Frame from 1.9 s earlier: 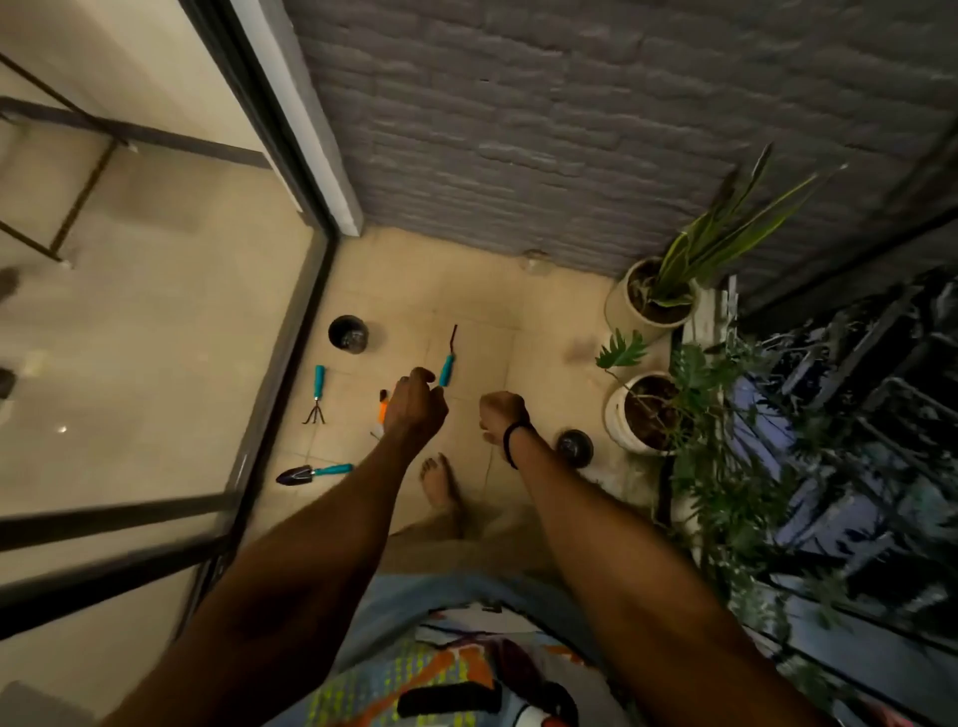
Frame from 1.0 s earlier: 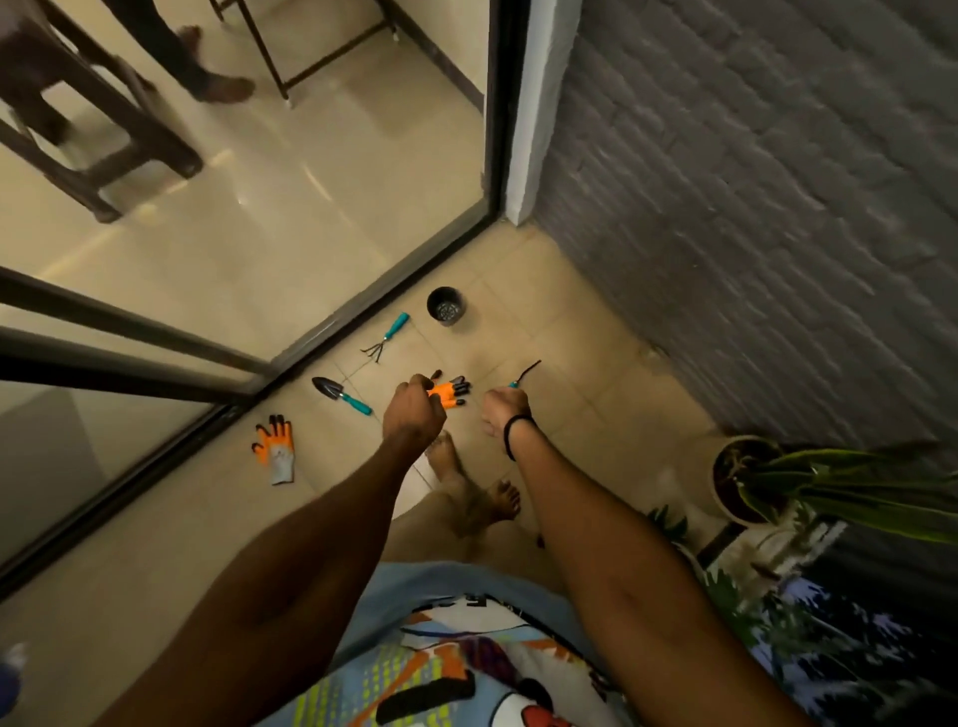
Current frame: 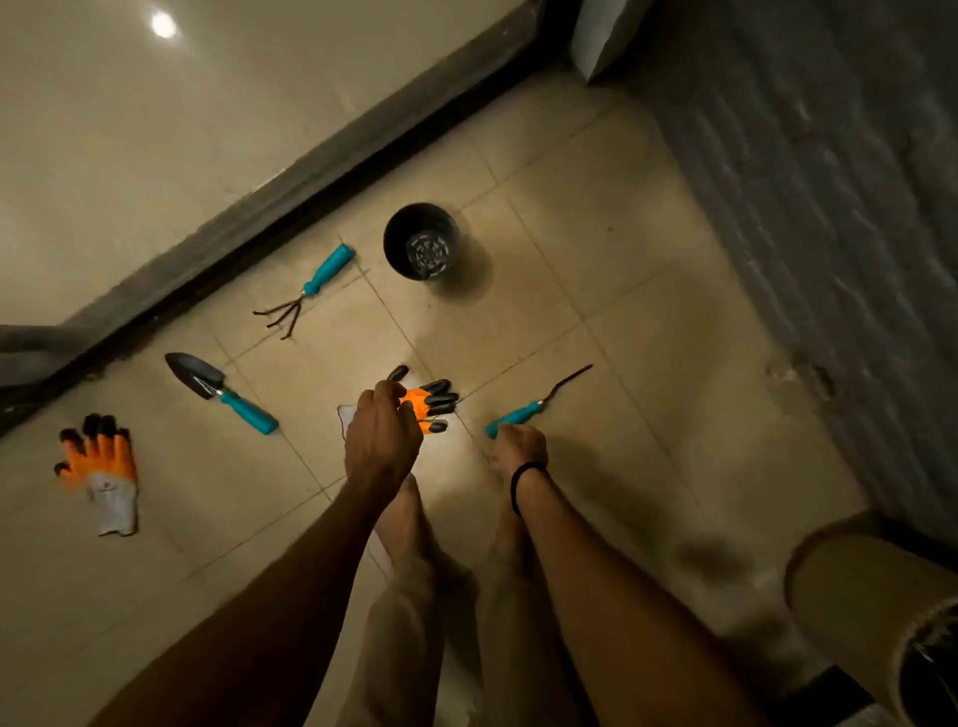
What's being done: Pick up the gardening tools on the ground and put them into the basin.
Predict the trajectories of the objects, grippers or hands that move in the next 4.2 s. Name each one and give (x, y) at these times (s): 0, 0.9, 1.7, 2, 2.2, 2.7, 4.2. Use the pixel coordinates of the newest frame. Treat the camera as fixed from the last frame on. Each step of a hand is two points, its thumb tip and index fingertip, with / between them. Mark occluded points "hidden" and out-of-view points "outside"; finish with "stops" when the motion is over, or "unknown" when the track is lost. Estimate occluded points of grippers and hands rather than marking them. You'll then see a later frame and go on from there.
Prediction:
teal-handled weeder: (537, 405) (538, 401) (459, 363) (433, 347) (418, 342) (351, 358) outside
teal-handled three-prong hand rake: (307, 291) (307, 291) (309, 288) (313, 298) (277, 328) (233, 408) outside
teal-handled trowel: (220, 393) (220, 393) (220, 393) (220, 393) (220, 393) (212, 383) outside
left hand: (403, 403)/(398, 392) (378, 390)/(376, 379) (332, 285)/(312, 260) (324, 287)/(311, 276) (278, 334)/(262, 327) (254, 398)/(227, 415) outside
right hand: (499, 429)/(497, 439) (511, 399)/(537, 419) (447, 381)/(459, 374) (424, 363)/(438, 353) (411, 361)/(424, 350) (355, 379)/(366, 369) outside

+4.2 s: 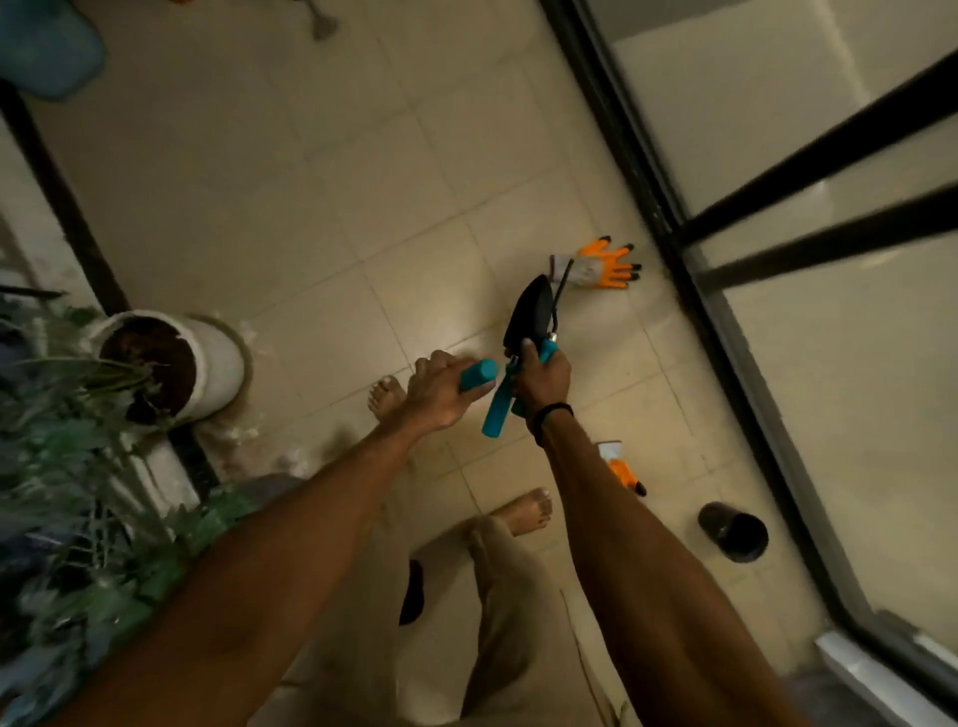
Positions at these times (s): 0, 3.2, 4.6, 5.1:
teal-handled weeder: (554, 327) outside (22, 34) (4, 30)
teal-handled three-prong hand rake: (457, 382) outside (4, 34) (4, 34)
teal-handled trowel: (516, 354) outside outside outside
left hand: (486, 375)/(473, 372) (0, 32)/(7, 40) outside outside
right hand: (522, 337)/(519, 349) (13, 10)/(17, 20) (17, 28)/(17, 41) outside/(14, 42)

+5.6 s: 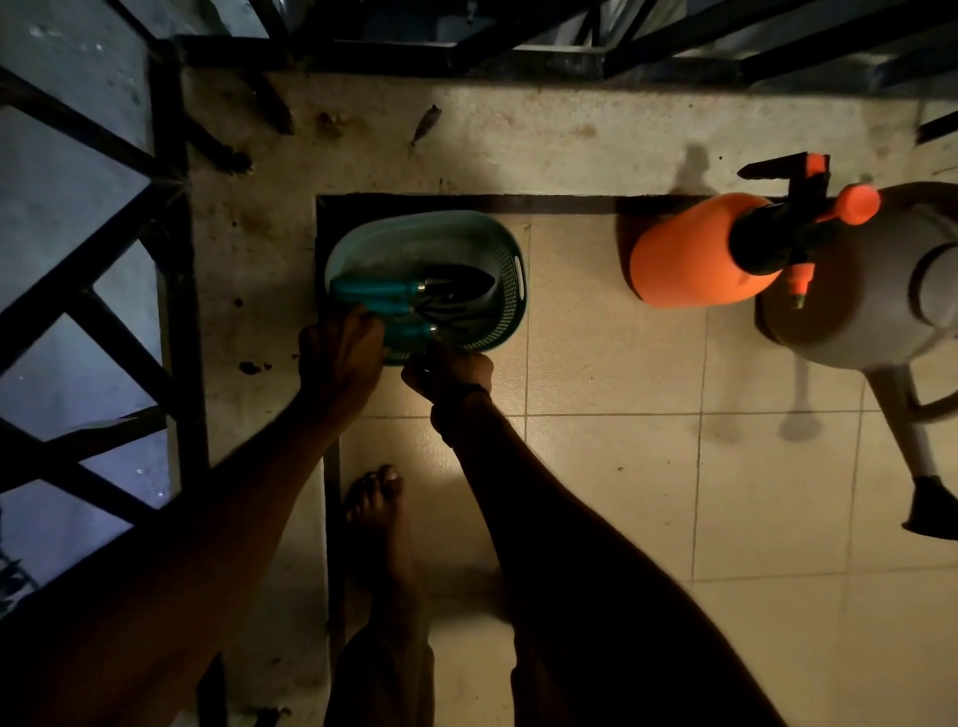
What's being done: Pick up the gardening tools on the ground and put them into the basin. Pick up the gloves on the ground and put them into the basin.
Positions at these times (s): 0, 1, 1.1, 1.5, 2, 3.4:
left hand: (383, 351)/(366, 331) outside/(946, 565) unknown
right hand: (424, 350)/(425, 349) outside unknown

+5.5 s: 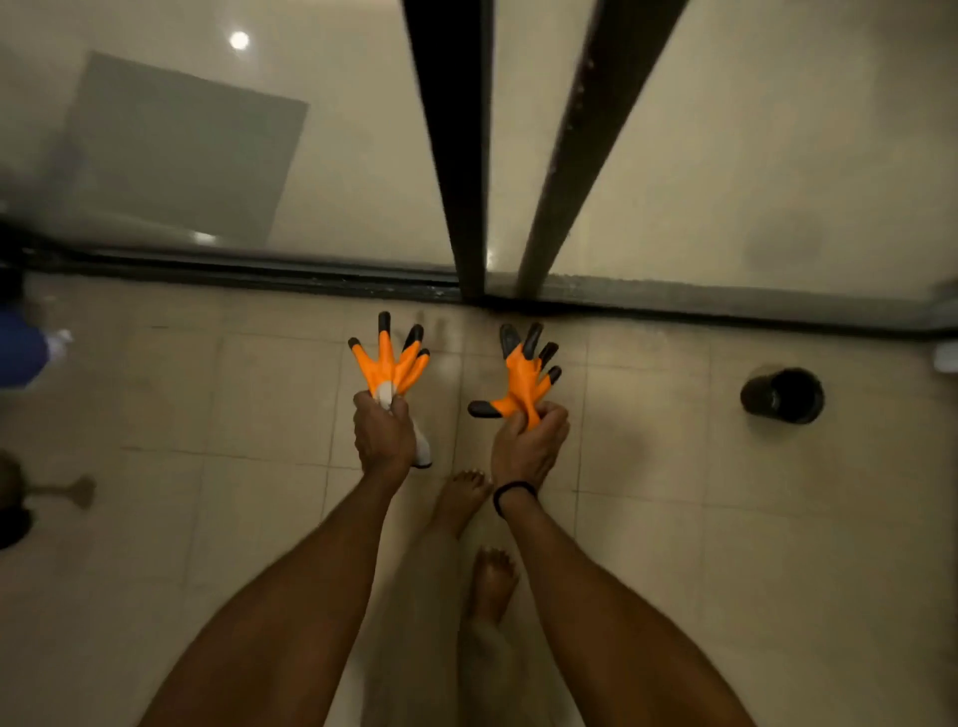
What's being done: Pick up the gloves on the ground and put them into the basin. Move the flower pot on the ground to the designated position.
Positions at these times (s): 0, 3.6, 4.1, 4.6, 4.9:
orange gardening glove with black fingertips: (521, 384) outside stops

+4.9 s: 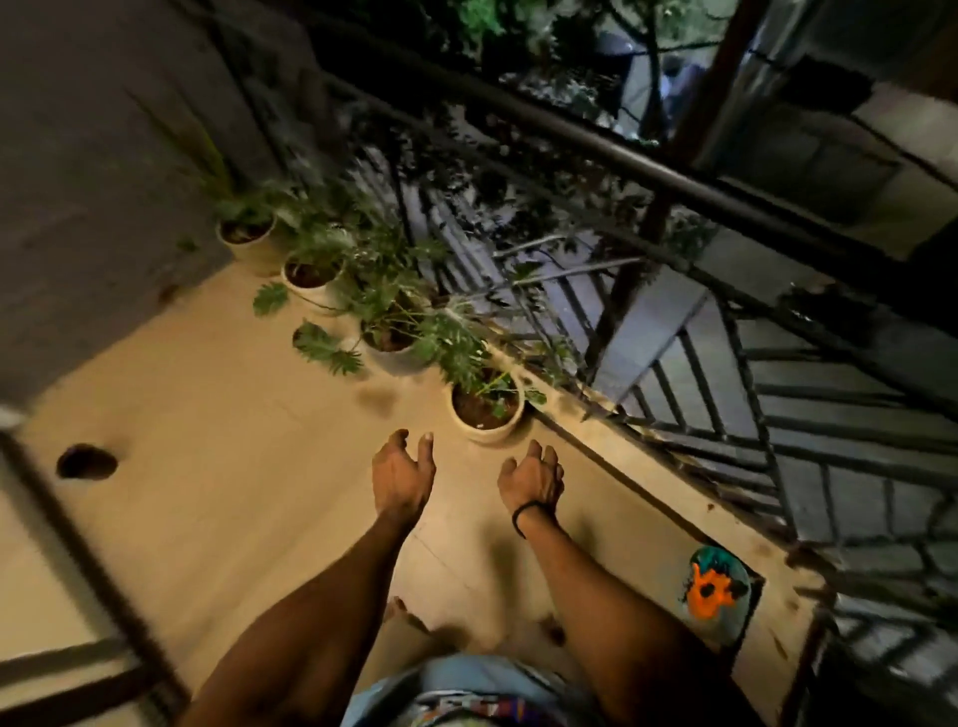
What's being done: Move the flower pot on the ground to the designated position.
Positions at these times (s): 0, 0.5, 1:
left hand: (417, 432)/(398, 435) (181, 420)/(175, 436) (117, 353)/(113, 376)
right hand: (503, 460)/(524, 446) (261, 417)/(285, 399) (189, 337)/(209, 329)

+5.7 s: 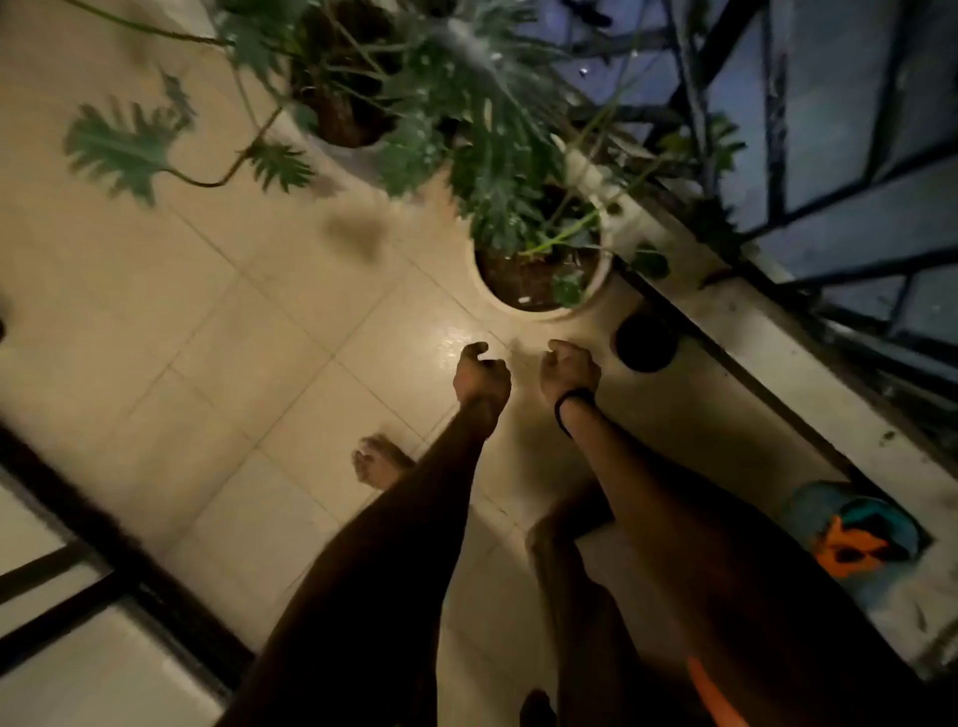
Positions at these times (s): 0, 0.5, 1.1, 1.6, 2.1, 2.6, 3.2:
left hand: (495, 365)/(486, 350) (154, 403)/(150, 398) outside outside outside outside outside
right hand: (551, 351)/(552, 341) (209, 346)/(205, 358) outside outside outside outside outside

